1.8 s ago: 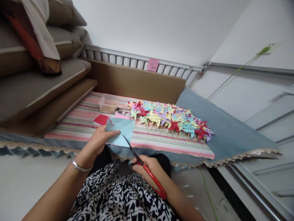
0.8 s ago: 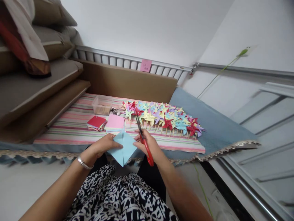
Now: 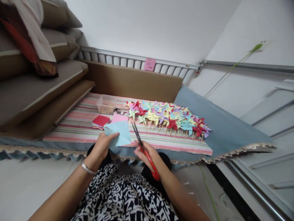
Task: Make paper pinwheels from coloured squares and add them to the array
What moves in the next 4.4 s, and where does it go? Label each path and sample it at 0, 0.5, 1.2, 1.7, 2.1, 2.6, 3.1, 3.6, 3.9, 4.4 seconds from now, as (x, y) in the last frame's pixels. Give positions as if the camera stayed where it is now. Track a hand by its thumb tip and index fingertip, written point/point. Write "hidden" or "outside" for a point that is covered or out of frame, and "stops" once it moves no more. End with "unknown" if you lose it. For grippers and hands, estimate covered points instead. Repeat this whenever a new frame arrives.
light blue paper square: (119, 133) (117, 134) (119, 134) (120, 134) (116, 135) (128, 146) (125, 136) (119, 133) stops
red-handled scissors: (144, 149) (144, 165) (143, 163) (144, 163) (158, 164) (144, 138) (144, 139) (143, 148) (143, 162) (142, 163)
left hand: (120, 133)/(119, 129) (120, 133)/(118, 129) (121, 134)/(121, 128) (122, 134)/(120, 128) (118, 135)/(117, 132) (128, 143)/(129, 142) (128, 138)/(128, 134) (121, 134)/(120, 130) (118, 133)/(117, 129) (119, 134)/(119, 131)
right hand: (135, 152)/(134, 142) (136, 169)/(134, 164) (134, 167)/(133, 163) (135, 167)/(134, 163) (152, 166)/(148, 161) (137, 141)/(137, 132) (135, 139)/(137, 131) (134, 151)/(134, 142) (134, 164)/(133, 161) (133, 167)/(133, 164)

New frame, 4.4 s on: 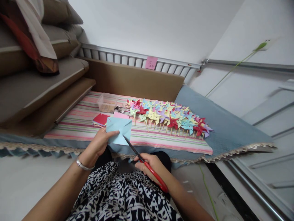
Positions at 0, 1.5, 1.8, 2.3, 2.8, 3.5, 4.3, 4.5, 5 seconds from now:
light blue paper square: (119, 131) (96, 130) (80, 133) (82, 130) (102, 125) (112, 131) (122, 135) stops
red-handled scissors: (144, 161) (140, 159) (116, 131) (102, 121) stops
left hand: (121, 132)/(120, 129) (98, 131)/(97, 129) (81, 136)/(79, 133) (84, 130)/(83, 129) (103, 125)/(103, 125) (97, 124)/(112, 126) (123, 135)/(122, 138) (126, 137)/(126, 139) (126, 138)/(125, 138)
right hand: (135, 165)/(134, 162) (138, 162)/(133, 159) (116, 133)/(114, 128) (103, 121)/(102, 120) (106, 116)/(106, 118) (119, 137)/(115, 138) (126, 143)/(125, 145) (126, 141)/(127, 143) (127, 140)/(127, 142)

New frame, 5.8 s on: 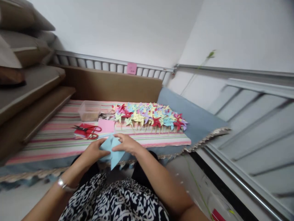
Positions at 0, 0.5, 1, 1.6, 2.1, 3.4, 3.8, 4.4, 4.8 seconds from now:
light blue paper square: (113, 150) (114, 150) (111, 142) (112, 142) (105, 140) (108, 143) (109, 144) (114, 147) (112, 143)
left hand: (110, 152)/(112, 141) (113, 150)/(112, 141) (112, 144)/(111, 143) (113, 143)/(112, 144) (104, 141)/(101, 143) (110, 146)/(109, 147) (109, 146)/(107, 147) (112, 149)/(109, 149) (110, 145)/(109, 145)
right hand: (112, 151)/(111, 136) (112, 154)/(111, 141) (111, 142)/(114, 134) (112, 142)/(115, 134) (118, 151)/(113, 143) (112, 147)/(111, 147) (111, 145)/(110, 135) (113, 148)/(109, 133) (111, 142)/(111, 131)

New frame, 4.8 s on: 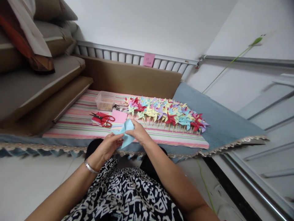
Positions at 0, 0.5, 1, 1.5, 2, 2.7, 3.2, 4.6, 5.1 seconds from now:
light blue paper square: (125, 133) (123, 133) (122, 133) (122, 132) (122, 131) (124, 131) (123, 131) (121, 131) (117, 131)
left hand: (124, 134)/(123, 135) (124, 133)/(123, 131) (122, 133)/(121, 130) (123, 132)/(121, 130) (119, 131)/(113, 121) (122, 133)/(121, 134) (122, 132)/(120, 134) (121, 131)/(120, 130) (118, 131)/(116, 131)
right hand: (125, 132)/(125, 121) (123, 133)/(123, 122) (123, 133)/(122, 123) (122, 132)/(121, 122) (124, 130)/(123, 122) (123, 132)/(122, 123) (123, 133)/(120, 120) (122, 130)/(122, 119) (130, 140)/(125, 135)

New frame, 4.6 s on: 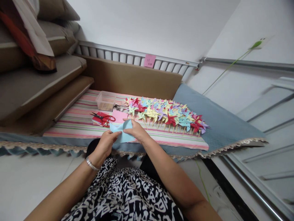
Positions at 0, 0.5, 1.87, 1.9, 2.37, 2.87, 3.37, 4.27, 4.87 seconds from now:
light blue paper square: (122, 131) (119, 131) (120, 134) (120, 134) (126, 141) (130, 139) (127, 137) (119, 132) (119, 132)
left hand: (122, 131)/(121, 130) (119, 131)/(117, 131) (125, 135)/(123, 135) (125, 135)/(123, 134) (126, 143)/(126, 142) (128, 139)/(126, 135) (128, 136)/(128, 134) (120, 132)/(119, 131) (120, 133)/(119, 131)
right hand: (123, 130)/(123, 120) (131, 140)/(126, 135) (125, 134)/(125, 136) (125, 134)/(125, 136) (129, 139)/(124, 124) (131, 140)/(128, 124) (127, 135)/(130, 121) (132, 143)/(125, 135) (129, 140)/(126, 140)

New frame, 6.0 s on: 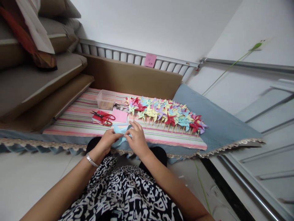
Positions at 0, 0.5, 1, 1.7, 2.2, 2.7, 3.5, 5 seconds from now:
light blue paper square: (121, 133) (120, 133) (119, 129) (121, 121) (121, 118) (118, 118) (109, 111) (106, 109)
left hand: (124, 135)/(124, 134) (124, 135)/(125, 133) (118, 129)/(118, 130) (121, 120)/(121, 120) (122, 117)/(122, 118) (118, 117)/(119, 118) (109, 110)/(109, 111) (107, 108)/(106, 109)
right hand: (126, 135)/(125, 136) (125, 135)/(125, 133) (127, 127)/(128, 123) (122, 123)/(122, 123) (122, 119)/(123, 122) (118, 120)/(119, 121) (117, 110)/(118, 109) (118, 106)/(117, 106)

